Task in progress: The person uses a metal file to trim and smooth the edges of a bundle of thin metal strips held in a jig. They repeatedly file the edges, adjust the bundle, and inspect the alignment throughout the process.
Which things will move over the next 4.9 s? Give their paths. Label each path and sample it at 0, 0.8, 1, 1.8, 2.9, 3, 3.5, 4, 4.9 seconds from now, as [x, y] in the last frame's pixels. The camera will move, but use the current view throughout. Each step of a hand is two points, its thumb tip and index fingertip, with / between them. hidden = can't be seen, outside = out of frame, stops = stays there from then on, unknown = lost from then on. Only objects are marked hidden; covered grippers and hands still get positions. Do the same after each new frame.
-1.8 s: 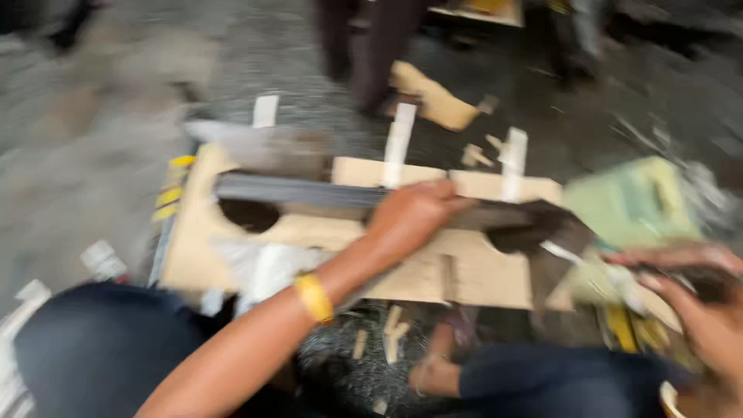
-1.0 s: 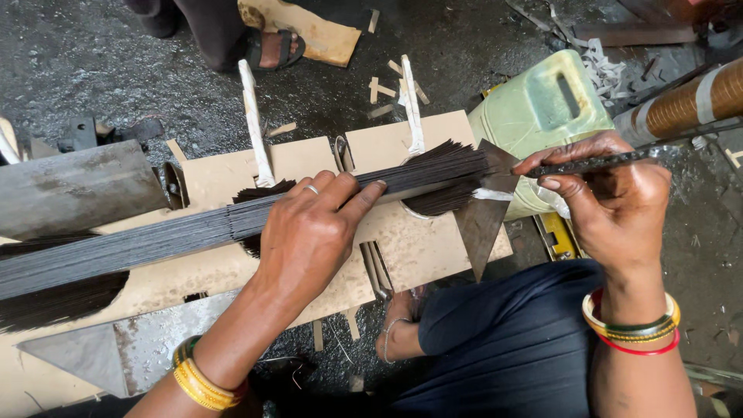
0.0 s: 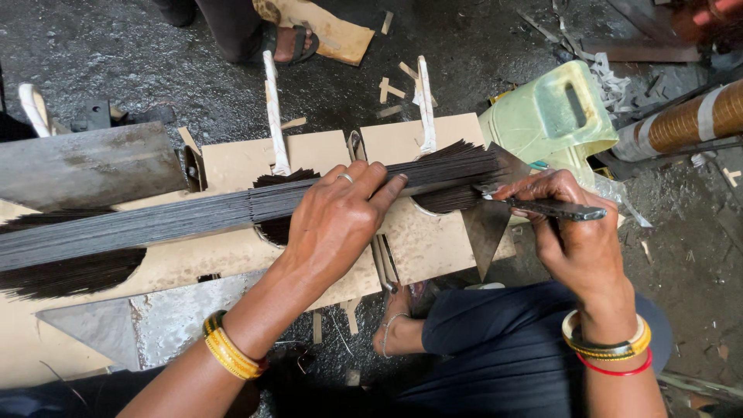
flat metal file with pointed blade: [543, 207] [540, 210] [536, 217] [529, 223] [547, 208] [549, 208] [550, 207] [549, 199] [423, 247]
left hand: [379, 202]/[396, 177] [431, 189]/[437, 176] [445, 188]/[452, 180] [454, 196]/[472, 176] [448, 204]/[444, 200] [448, 204]/[444, 199] [439, 210]/[439, 203] [434, 211]/[443, 196] [266, 236]/[275, 209]
right hand: [534, 202]/[529, 195] [534, 205]/[538, 203] [539, 212]/[537, 207] [540, 227]/[535, 204] [537, 205]/[540, 203] [535, 205]/[540, 203] [538, 202]/[546, 200] [535, 194]/[547, 197] [412, 269]/[404, 238]

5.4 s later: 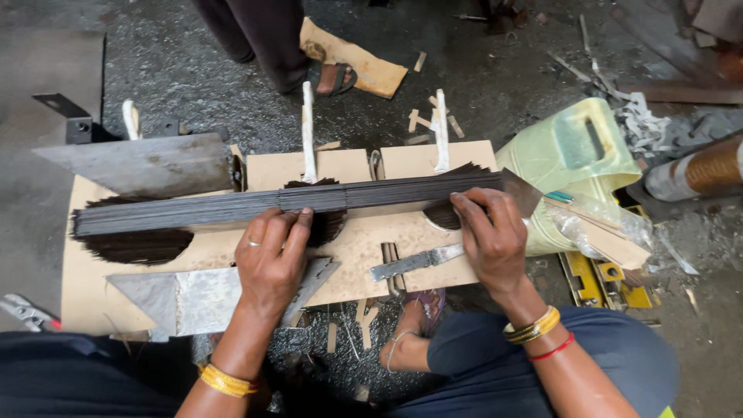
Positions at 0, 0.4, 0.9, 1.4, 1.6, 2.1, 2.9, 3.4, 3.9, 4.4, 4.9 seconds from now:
short notched steel sheet: [221, 300] [221, 300] [221, 300] [221, 300] [221, 300] [216, 292] [263, 277] [467, 159] [464, 179] [455, 182] [421, 192]
left hand: [301, 228]/[306, 208] [307, 219]/[305, 210] [307, 212]/[305, 215] [298, 224]/[301, 209] [210, 268]/[215, 234] [137, 283]/[142, 259] [235, 284]/[230, 267] [386, 260]/[365, 194] [371, 258]/[366, 208] [369, 255]/[368, 210] [319, 227]/[309, 192]
right hand: [460, 210]/[456, 194] [458, 203]/[456, 199] [457, 202]/[458, 205] [457, 200]/[457, 201] [390, 250]/[388, 234] [221, 328]/[210, 255] [266, 317]/[256, 241] [499, 174]/[506, 147] [500, 182]/[494, 159] [490, 182]/[479, 159] [450, 196]/[427, 177]

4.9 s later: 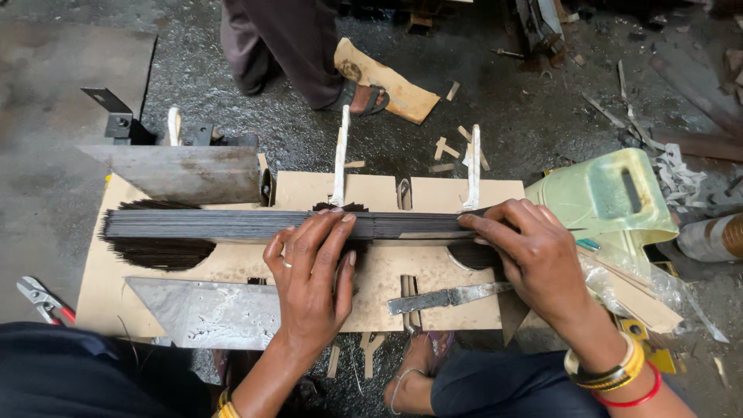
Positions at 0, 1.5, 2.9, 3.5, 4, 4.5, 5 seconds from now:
flat metal file with pointed blade: [450, 297] [450, 297] [450, 297] [450, 297] [432, 299] [431, 325] [449, 290]
long trapezoidal steel sheet: [232, 313] [232, 313] [252, 322] [249, 324] [172, 302] [196, 221] [226, 227]
left hand: [349, 257]/[345, 223] [383, 251]/[388, 231] [224, 323]/[241, 272] [227, 332]/[242, 277] [164, 306]/[193, 260] [175, 238]/[162, 208] [198, 231]/[189, 204]
right hand: [486, 241]/[466, 219] [506, 253]/[480, 235] [337, 322]/[317, 290] [348, 311]/[317, 287] [418, 301]/[423, 265] [455, 325]/[433, 312] [433, 290]/[435, 270]

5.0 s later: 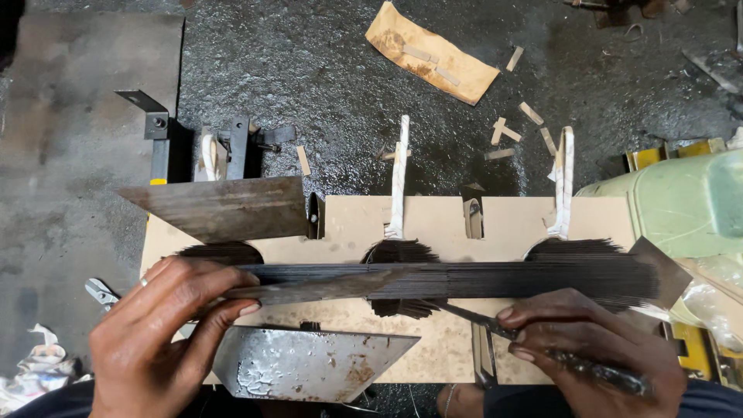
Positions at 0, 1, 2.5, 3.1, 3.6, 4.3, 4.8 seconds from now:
flat metal file with pointed blade: [536, 343] [476, 359] [509, 368] [550, 372] [544, 358] [447, 374] [446, 350]
long trapezoidal steel sheet: [279, 293] [297, 299] [318, 310] [310, 304] [312, 306] [348, 313] [337, 306]
left hand: [248, 298]/[236, 272] [264, 303]/[262, 274] [287, 316]/[290, 290] [281, 308]/[283, 283] [277, 308]/[280, 283] [302, 322]/[312, 292] [306, 333]/[331, 285]
right hand: [525, 358]/[528, 336] [534, 398]/[518, 372] [535, 377]/[505, 361] [605, 395]/[578, 364] [550, 365]/[542, 349] [480, 405]/[458, 382] [474, 396]/[472, 380]

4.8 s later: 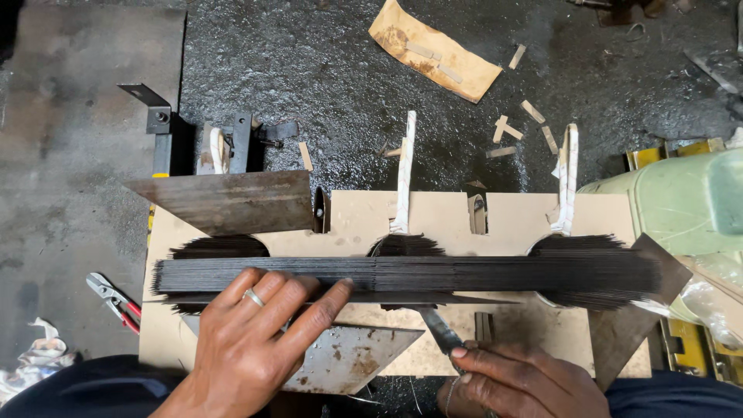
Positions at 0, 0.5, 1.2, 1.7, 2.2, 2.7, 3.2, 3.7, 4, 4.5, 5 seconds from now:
flat metal file with pointed blade: [450, 344] [575, 363] [462, 321] [447, 312] [428, 315] [282, 414] [256, 352] [237, 325] [220, 393] [228, 387] [232, 379]
long trapezoidal steel sheet: [348, 298] [306, 297] [293, 315] [268, 306] [268, 296] [250, 311] [226, 311] [228, 309] [227, 306] [241, 309] [228, 308]
left hand: [316, 325]/[341, 278] [298, 309]/[332, 277] [230, 294]/[235, 280] [134, 293]/[126, 285] [140, 291]/[133, 284] [134, 294]/[130, 282] [135, 295]/[128, 285] [135, 294]/[128, 284] [130, 295]/[127, 283] [128, 293]/[129, 280] [117, 284]/[120, 276]
right hand: [479, 389]/[477, 373] [551, 362]/[557, 346] [476, 305]/[468, 288] [456, 294]/[453, 286] [438, 298]/[433, 287] [302, 381]/[290, 364] [272, 326]/[272, 318] [261, 305]/[256, 297] [230, 358]/[226, 359] [247, 369]/[248, 368] [240, 347]/[254, 346]

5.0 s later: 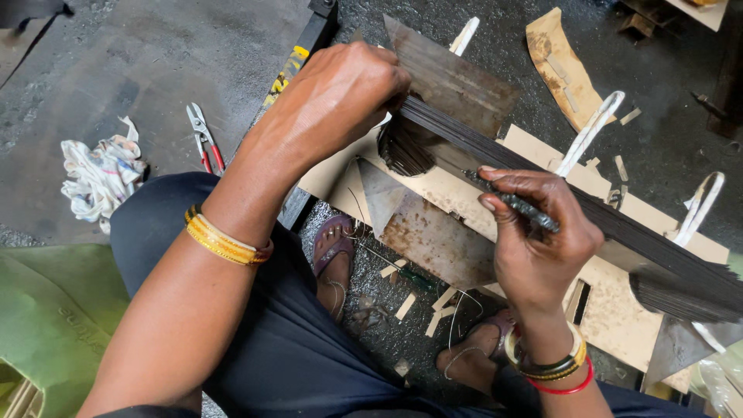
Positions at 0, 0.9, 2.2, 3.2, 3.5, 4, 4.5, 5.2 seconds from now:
flat metal file with pointed blade: [505, 197] [586, 314] [561, 300] stops
long trapezoidal steel sheet: [459, 160] [478, 176] [482, 181] [486, 182] [484, 179] [477, 181] [475, 179] [486, 185]
left hand: [389, 95]/[389, 91] [414, 102]/[381, 93] [403, 111]/[375, 115] [402, 117]/[373, 120] [399, 119]/[372, 123] [413, 120]/[381, 115] [413, 122]/[382, 117] [424, 129]/[384, 105]
right hand: [482, 187]/[500, 189] [532, 303]/[542, 268] [606, 242]/[603, 235] [600, 240]/[598, 238] [593, 239]/[593, 237] [593, 238]/[592, 235] [592, 242]/[589, 241] [596, 264]/[597, 246]

